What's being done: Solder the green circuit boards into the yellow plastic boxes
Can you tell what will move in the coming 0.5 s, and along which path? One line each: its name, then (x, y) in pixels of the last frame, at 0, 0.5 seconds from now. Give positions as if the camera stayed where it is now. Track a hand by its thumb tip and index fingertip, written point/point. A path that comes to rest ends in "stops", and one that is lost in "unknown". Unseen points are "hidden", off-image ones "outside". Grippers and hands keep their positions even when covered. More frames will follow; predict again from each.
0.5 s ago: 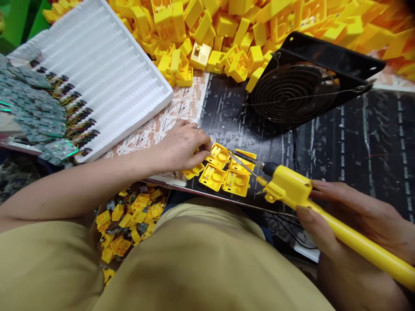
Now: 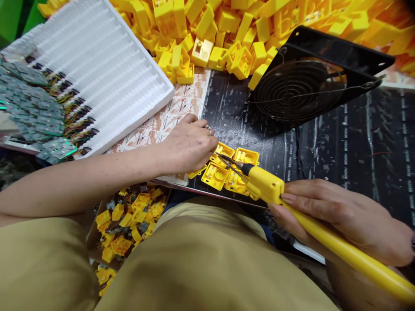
yellow soldering gun: (269, 187) (299, 188)
right hand: (271, 203)/(276, 206) (286, 205)/(303, 211)

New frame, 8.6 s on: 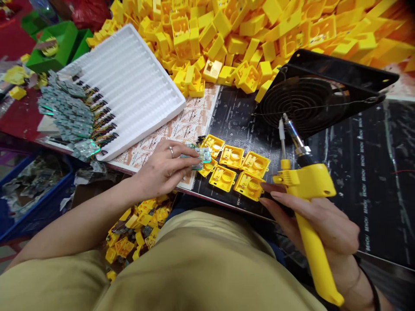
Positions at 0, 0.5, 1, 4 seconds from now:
yellow soldering gun: (308, 186) (298, 206) (287, 227) (324, 172)
small brown square board: (272, 187) hidden hidden (287, 171)
green circuit board: (202, 155) hidden hidden (193, 165)
left hand: (191, 167)/(202, 165) (212, 170)/(210, 177) (213, 172)/(207, 178) (233, 129)/(227, 136)

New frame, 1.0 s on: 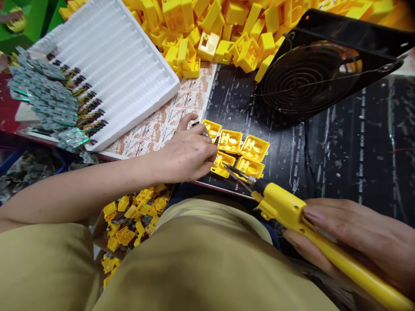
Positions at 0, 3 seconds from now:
yellow soldering gun: (285, 207) (326, 149)
left hand: (209, 157)/(204, 164) (230, 106)/(224, 115)
right hand: (287, 222)/(292, 210) (268, 182)/(276, 168)

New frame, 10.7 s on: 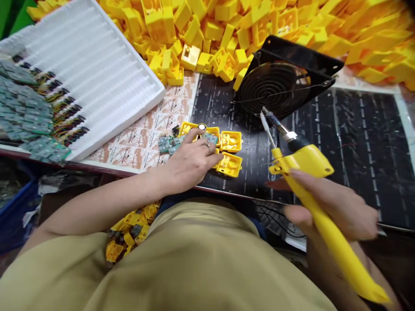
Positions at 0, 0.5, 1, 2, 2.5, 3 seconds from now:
yellow soldering gun: hidden (353, 182) (295, 195) (300, 189) (298, 194) (296, 199)
left hand: (214, 156)/(219, 159) (215, 156)/(215, 160) (226, 153)/(218, 157) (225, 152)/(215, 155) (225, 155)/(220, 152) (221, 159)/(215, 163)

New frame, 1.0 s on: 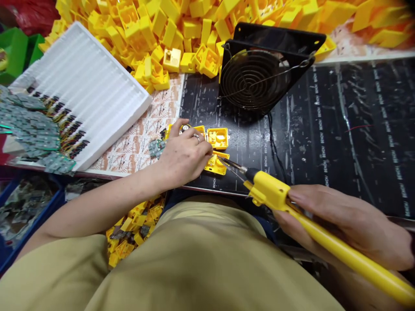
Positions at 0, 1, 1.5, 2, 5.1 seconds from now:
yellow soldering gun: (272, 192) (279, 185) (277, 190) (274, 196) (270, 155)
left hand: (211, 152)/(205, 156) (210, 151)/(203, 155) (209, 155)/(206, 151) (206, 159)/(203, 163) (172, 159)/(173, 140)
right hand: (276, 209)/(284, 206) (292, 205)/(301, 207) unknown

